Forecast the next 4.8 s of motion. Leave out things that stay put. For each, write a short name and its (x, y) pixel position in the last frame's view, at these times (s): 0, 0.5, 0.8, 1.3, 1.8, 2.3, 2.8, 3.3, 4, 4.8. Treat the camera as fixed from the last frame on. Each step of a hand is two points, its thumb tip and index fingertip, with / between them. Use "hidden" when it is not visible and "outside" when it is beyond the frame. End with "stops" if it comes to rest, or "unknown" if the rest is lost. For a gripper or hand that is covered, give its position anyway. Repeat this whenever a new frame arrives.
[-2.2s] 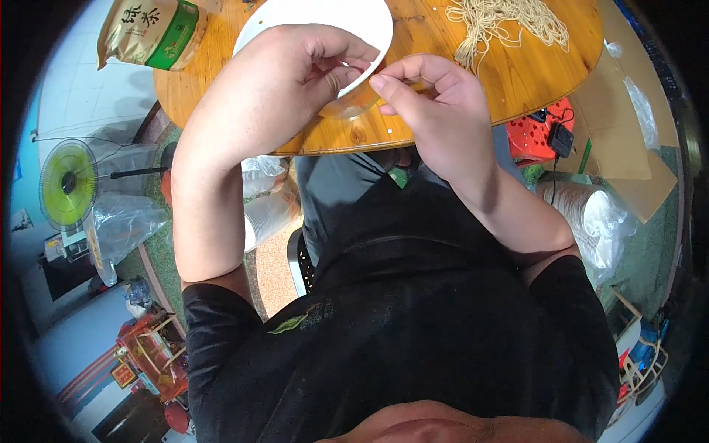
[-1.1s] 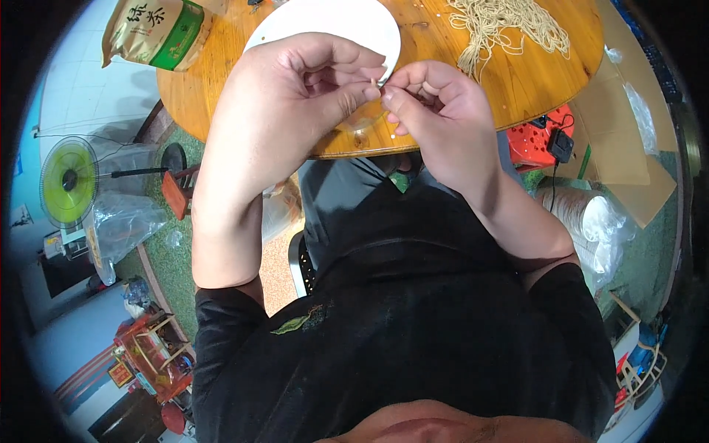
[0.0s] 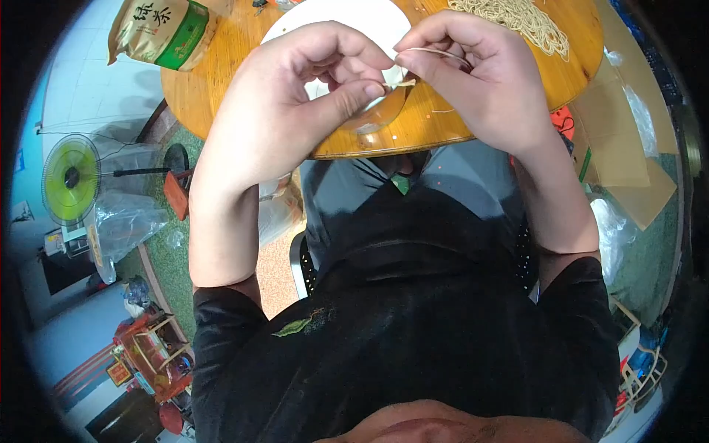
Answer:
orange paper bucket with white interior: (341, 61) (349, 60) (355, 55) (358, 55) (354, 53) (354, 53) (354, 54) (354, 53) (351, 46) (348, 67)
beige string: (412, 51) (413, 55) (421, 61) (420, 78) (419, 69) (414, 56) (421, 65) (422, 75) (409, 80) (409, 90)
left hand: (369, 87)/(378, 62) (395, 87)/(400, 70) (397, 90)/(400, 85) (396, 77)/(398, 76) (396, 67)/(396, 68) (395, 65)/(397, 67) (403, 64)/(405, 52) (404, 76)/(404, 67) (394, 63)/(389, 56) (349, 130)/(355, 123)
right hand: (407, 58)/(404, 50) (408, 64)/(410, 55) (412, 71)/(409, 55) (429, 96)/(437, 91) (426, 97)/(434, 89) (419, 78)/(425, 69) (431, 64)/(415, 65) (428, 75)/(414, 65) (417, 83)/(426, 65) (419, 80)/(432, 56)

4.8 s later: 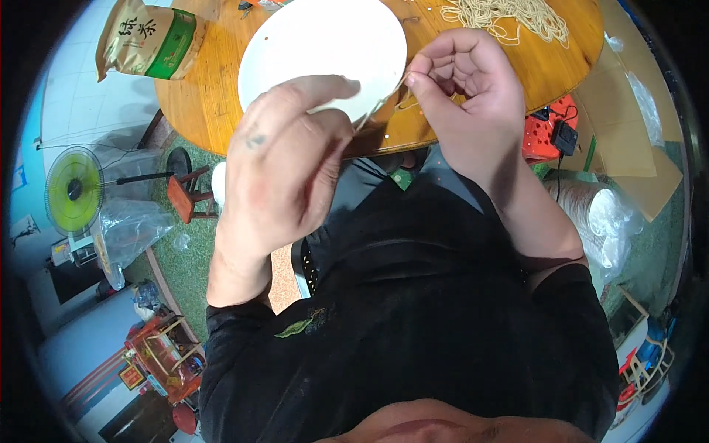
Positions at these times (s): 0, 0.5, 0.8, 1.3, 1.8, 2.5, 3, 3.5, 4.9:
orange paper bucket with white interior: (325, 66) (325, 66) (337, 75) (345, 74) (336, 74) (298, 93) (314, 78) (319, 80) (315, 60)
beige string: (397, 89) (381, 67) (394, 73) (407, 76) (388, 87) (374, 90) (425, 72) (434, 82) (438, 80)
left hand: (335, 136)/(339, 128) (337, 123)/(343, 96) (401, 90)/(397, 75) (396, 79)/(400, 76) (374, 68)/(367, 65) (382, 39)/(386, 20) (399, 98)/(421, 58) (408, 93)/(423, 61) (368, 92)/(398, 55)
right hand: (409, 77)/(421, 50) (397, 83)/(407, 50) (409, 70)/(414, 62) (421, 113)/(415, 109) (412, 119)/(402, 114) (389, 91)/(385, 101) (433, 74)/(416, 79) (439, 99)/(442, 87) (441, 110)/(450, 98)

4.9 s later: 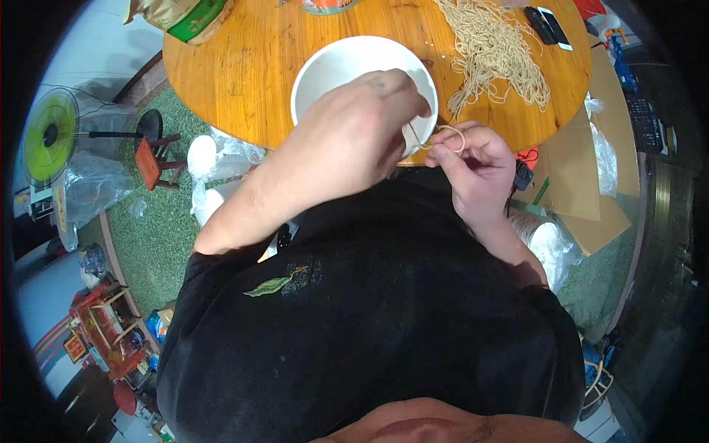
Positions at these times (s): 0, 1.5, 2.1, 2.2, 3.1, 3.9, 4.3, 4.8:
orange paper bucket with white interior: (363, 94) (303, 59) (288, 61) (287, 65) (292, 59) (299, 69) stops
beige string: (441, 133) (409, 91) (398, 60) (394, 64) (355, 89) (360, 88) stops
left hand: (392, 128)/(423, 111) (324, 122)/(311, 99) (294, 134)/(294, 98) (360, 140)/(348, 95) (344, 133)/(336, 123) (329, 113)/(329, 97) (328, 115)/(331, 95) (328, 104)/(330, 92)
right hand: (435, 151)/(445, 146) (462, 89)/(446, 94) (443, 76)/(428, 75) (437, 80)/(421, 80) (362, 127)/(366, 125) (359, 111)/(364, 110) (357, 109)/(361, 108) (350, 108)/(354, 107)

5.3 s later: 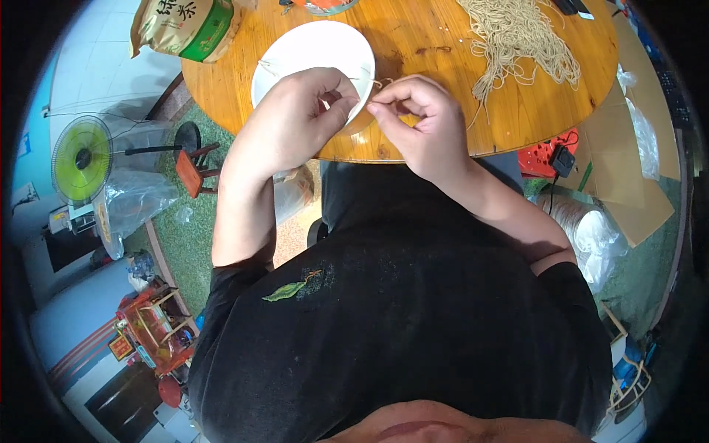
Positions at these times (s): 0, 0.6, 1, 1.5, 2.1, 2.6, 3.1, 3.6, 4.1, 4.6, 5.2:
orange paper bucket with white interior: (315, 73) (312, 81) (307, 82) (319, 78) (324, 86) (347, 87) (360, 82) stops
beige string: (374, 84) (364, 89) (362, 86) (388, 100) (375, 86) (400, 100) (418, 98) (426, 92) (429, 94) (425, 109) (424, 104)
left hand: (348, 107)/(348, 101) (351, 107)/(348, 100) (346, 102)/(344, 97) (356, 108)/(353, 105) (363, 101)/(358, 95) (376, 103)/(373, 95) (400, 103)/(400, 90) (418, 101)/(419, 84) (423, 110)/(414, 82) (422, 109)/(412, 105) (414, 100)/(410, 91)
right hand: (373, 108)/(379, 102) (386, 80)/(393, 67) (373, 88)/(371, 76) (402, 88)/(401, 75) (379, 81)/(375, 70) (414, 95)/(422, 87) (428, 87)/(462, 104) (433, 94)/(467, 98) (439, 93)/(472, 108) (434, 111)/(465, 116) (429, 111)/(451, 112)

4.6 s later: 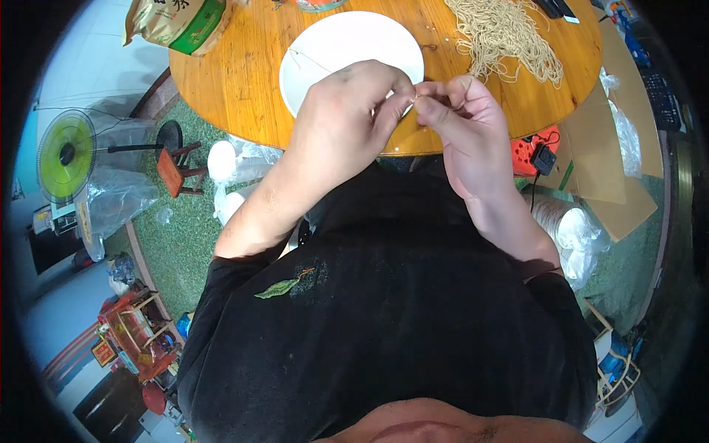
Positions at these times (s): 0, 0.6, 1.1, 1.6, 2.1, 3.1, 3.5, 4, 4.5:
orange paper bucket with white interior: (351, 70) (352, 69) (357, 72) (359, 77) (360, 72) (360, 72) (367, 67) (354, 86) (354, 94)
left hand: (411, 98)/(401, 94) (402, 90)/(399, 81) (406, 106)/(403, 102) (412, 98)/(411, 98) (403, 84)/(398, 83) (387, 81)/(390, 75) (394, 95)/(413, 86) (398, 101)/(420, 93) (427, 91)/(428, 78)
right hand: (421, 101)/(452, 106) (417, 102)/(438, 103) (433, 92)/(451, 108) (415, 111)/(426, 103) (426, 110)/(433, 108) (420, 106)/(416, 98) (420, 95)/(415, 87) (419, 94)/(410, 96) (424, 117)/(414, 118)

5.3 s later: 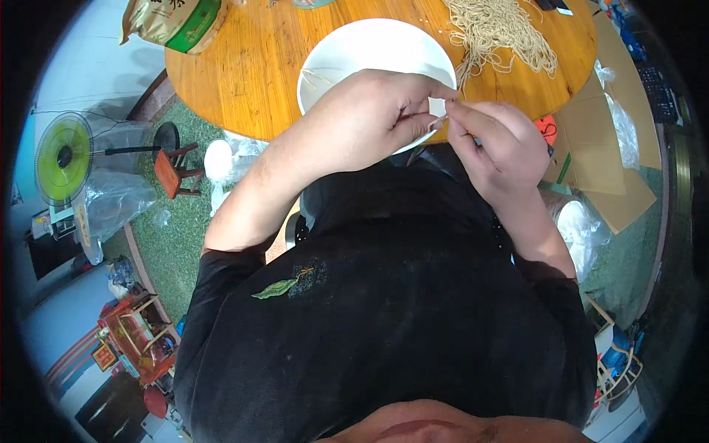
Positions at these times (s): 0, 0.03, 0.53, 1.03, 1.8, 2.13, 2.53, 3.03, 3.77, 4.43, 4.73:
orange paper bucket with white interior: (377, 84) (377, 84) (378, 90) (367, 97) (372, 91) (413, 99) (433, 68) (432, 28) outside outside outside
beige string: (436, 109) (440, 112) (454, 105) (436, 116) (443, 119) (410, 92) (373, 66) (335, 45) hidden hidden hidden
left hand: (432, 121)/(454, 95) (433, 122)/(454, 96) (433, 105)/(455, 85) (427, 110)/(446, 105) (415, 143)/(417, 82) (402, 131)/(397, 71) (366, 71)/(350, 26) (361, 82)/(346, 46) (372, 102)/(361, 74) (372, 98)/(360, 73) (370, 96)/(360, 76)
right hand: (452, 121)/(453, 107) (455, 120)/(456, 106) (450, 113)/(456, 105) (440, 123)/(446, 122) (450, 123)/(463, 121) (436, 134)/(484, 86) (474, 162)/(526, 57) (438, 71)/(520, 4) unknown

